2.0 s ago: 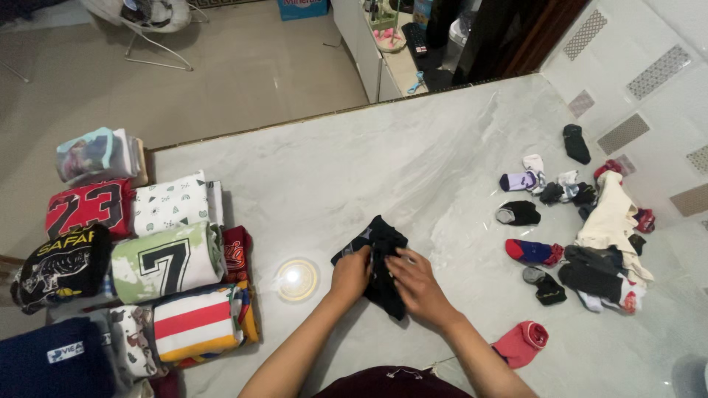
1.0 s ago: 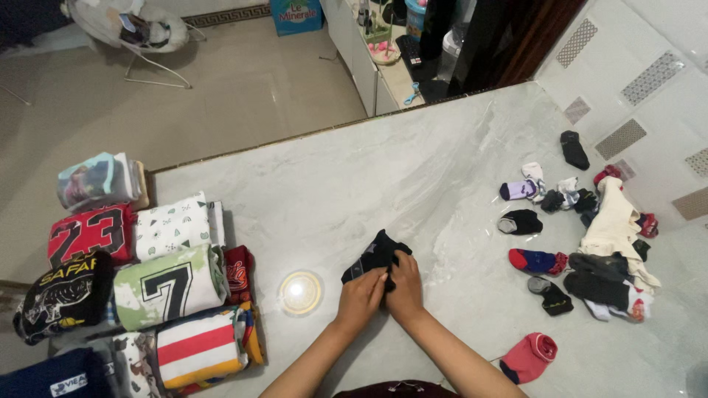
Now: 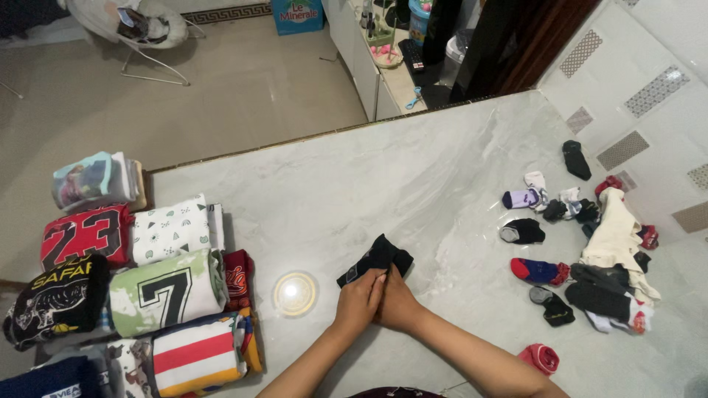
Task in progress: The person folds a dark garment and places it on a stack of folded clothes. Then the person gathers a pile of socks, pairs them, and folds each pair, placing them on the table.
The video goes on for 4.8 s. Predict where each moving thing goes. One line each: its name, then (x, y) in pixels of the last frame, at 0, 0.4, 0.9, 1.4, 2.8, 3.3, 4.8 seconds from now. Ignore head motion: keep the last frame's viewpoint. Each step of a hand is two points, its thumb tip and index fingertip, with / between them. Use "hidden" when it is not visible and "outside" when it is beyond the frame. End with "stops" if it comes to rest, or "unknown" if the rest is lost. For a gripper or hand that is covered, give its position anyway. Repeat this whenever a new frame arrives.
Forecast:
black garment with grey pattern: (377, 261) (382, 263) (373, 257) (380, 251) (374, 265) (375, 265) (139, 381)
left hand: (383, 277)/(384, 274) (381, 252)/(373, 239) (411, 264)/(404, 264) (401, 254)/(399, 252) (394, 299)/(386, 255) (373, 295)/(375, 254) (159, 390)/(133, 363)
right hand: (362, 302)/(365, 290) (378, 290)/(381, 267) (377, 287)/(382, 276) (377, 287)/(382, 269) (390, 297)/(382, 257) (392, 288)/(384, 254) (191, 346)/(208, 311)

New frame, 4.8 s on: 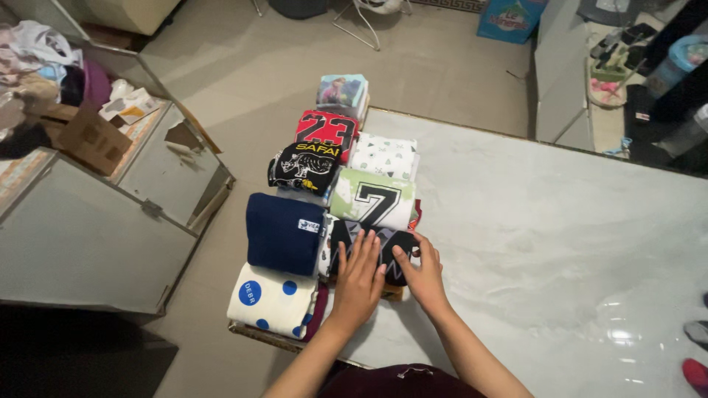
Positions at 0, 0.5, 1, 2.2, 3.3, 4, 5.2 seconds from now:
cream frilled bib: outside outside outside outside outside (694, 371) (694, 371)
coral red sock: (696, 375) (696, 375) (696, 375) outside outside (682, 385) (682, 385)
navy sock with red toe and cuff: outside outside outside outside (689, 371) stops
navy and red patterned sock: outside outside outside outside outside outside (652, 280)
charcoal green sock: outside outside outside outside outside (689, 290) (689, 290)
left hand: (382, 267)/(375, 237) (501, 301)/(512, 287) outside outside outside outside (585, 349)/(604, 311)
right hand: (395, 251)/(410, 233) (508, 288)/(507, 276) outside outside outside outside outside

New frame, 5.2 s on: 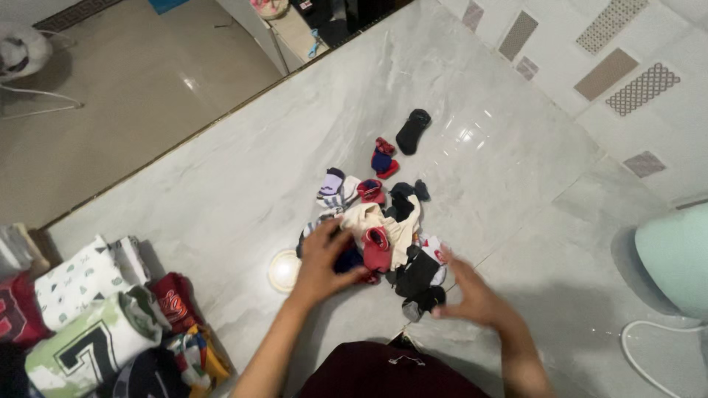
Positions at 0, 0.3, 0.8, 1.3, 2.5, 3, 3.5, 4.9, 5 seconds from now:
cream frilled bib: (382, 224) (368, 212) (377, 209) (354, 270) (265, 372) (258, 375) (251, 341) (219, 361) (220, 361)
coral red sock: (376, 249) (359, 235) (353, 228) stops
dark grey sock with white printed cuff: (420, 269) (407, 237) (409, 242) (411, 247) stops
white and grey striped sock: hidden (312, 224) (316, 182) stops
left hand: (362, 271)/(349, 232) (353, 240)/(348, 231) (369, 273)/(358, 242) (317, 243)/(354, 242) outside/(232, 387) outside (234, 385)/(232, 382) (245, 393)/(229, 377) (260, 390)/(230, 371)
right hand: (431, 303)/(440, 240) (417, 253)/(419, 223) (402, 209)/(408, 204) (374, 264)/(362, 207) (302, 304)/(286, 289) (326, 314)/(328, 311) (265, 269)/(262, 262) (277, 376)/(244, 353) (274, 366)/(245, 353)

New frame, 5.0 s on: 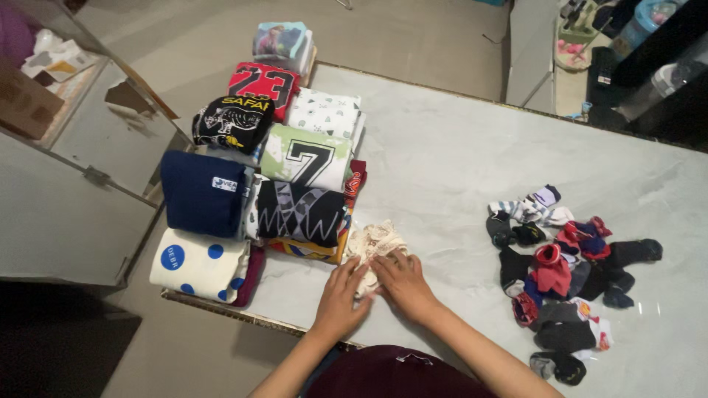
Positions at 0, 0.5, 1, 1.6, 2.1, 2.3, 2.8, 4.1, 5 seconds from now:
cream frilled bib: (376, 249) (334, 287) (289, 275) (293, 285) stops
coral red sock: (551, 271) (551, 271) (551, 271) (551, 271) (590, 255) (663, 232) (663, 232) (663, 232) (493, 264)
dark grey sock with white printed cuff: (572, 335) (572, 335) (572, 335) (572, 335) (572, 335) (572, 335) (572, 335) (521, 288) (593, 281)
navy and red patterned sock: (594, 239) (594, 239) (594, 239) (594, 239) (594, 239) (594, 239) (530, 254) (516, 213) (516, 213)
charcoal green sock: (636, 252) (636, 252) (636, 252) (636, 252) (636, 252) (636, 252) (555, 243) (569, 233) (569, 233)
dark blue-grey sock: (618, 290) (618, 290) (618, 290) (618, 290) (618, 290) (601, 282) (523, 332) stops
left hand: (370, 294)/(365, 261) (322, 279)/(322, 273) (292, 314)/(276, 289) (423, 289)/(433, 281) (529, 264)/(540, 241) (537, 237)/(539, 218) (525, 230)/(531, 227) (447, 265)/(451, 248) (455, 277)/(459, 267)
right hand: (379, 290)/(374, 260) (352, 295)/(346, 261) (305, 283)/(309, 267) (508, 279)/(528, 267) (529, 297)/(541, 283) (622, 258)/(630, 257) (550, 267)/(550, 251) (535, 293)/(548, 287) (524, 288)/(531, 283)

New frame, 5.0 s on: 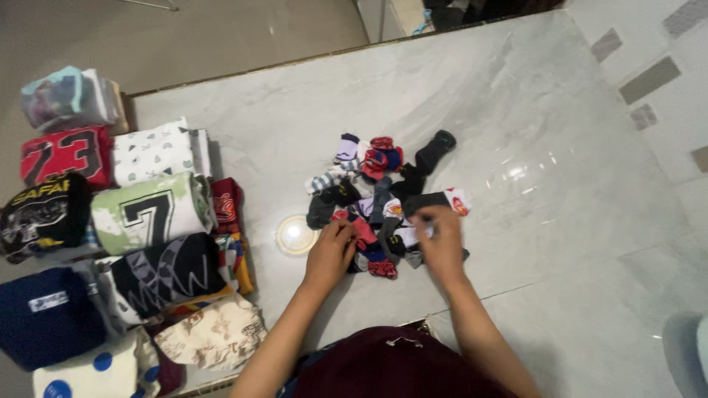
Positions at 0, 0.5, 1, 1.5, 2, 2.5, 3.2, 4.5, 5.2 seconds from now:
coral red sock: (354, 228) (306, 218) (323, 215) (336, 219) stops
dark grey sock with white printed cuff: (434, 203) (434, 203) (433, 200) (364, 235) (317, 241) (352, 229) (340, 232) (340, 226) (336, 253)
grey sock with white and orange cuff: (391, 224) (435, 215) (389, 216) (389, 216) (391, 221) (378, 216) stops
left hand: (355, 242)/(355, 232) (300, 234)/(299, 225) (322, 230)/(321, 222) (372, 236)/(370, 227) (324, 227)/(327, 222) (354, 240)/(334, 218) (321, 227)/(342, 229) (330, 223)/(370, 222) (331, 250)/(361, 232)
right hand: (413, 221)/(419, 213) (447, 210)/(444, 212) (459, 204)/(463, 195) (410, 233)/(406, 229) (395, 210)/(398, 207) (371, 236)/(370, 233) (349, 246)/(355, 238) (345, 233)/(343, 229) (356, 238)/(341, 239)

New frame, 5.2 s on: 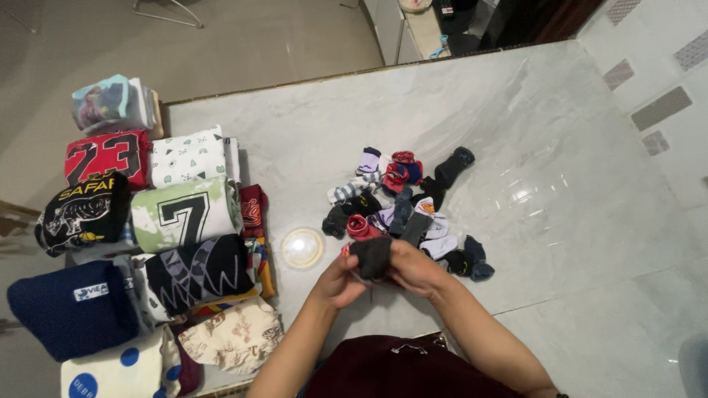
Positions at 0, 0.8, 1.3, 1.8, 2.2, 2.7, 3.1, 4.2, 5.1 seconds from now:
dark grey sock with white printed cuff: (371, 256) (365, 240) (363, 247) (400, 247) (394, 261) (394, 249) (383, 255) (382, 240) (360, 227)
left hand: (352, 258)/(380, 243) (347, 237)/(346, 234) (357, 244)/(355, 232) (326, 238)/(332, 236) (392, 272)/(387, 246) (379, 253)/(384, 248) (380, 258)/(381, 253) (358, 249)/(358, 264) (348, 233)/(363, 237)
right hand: (375, 249)/(360, 249) (363, 267)/(375, 262) (385, 233)/(384, 233) (417, 235)/(418, 227) (404, 239)/(399, 234) (414, 237)/(406, 244) (397, 247)/(395, 239) (387, 250)/(383, 253) (344, 264)/(350, 258)

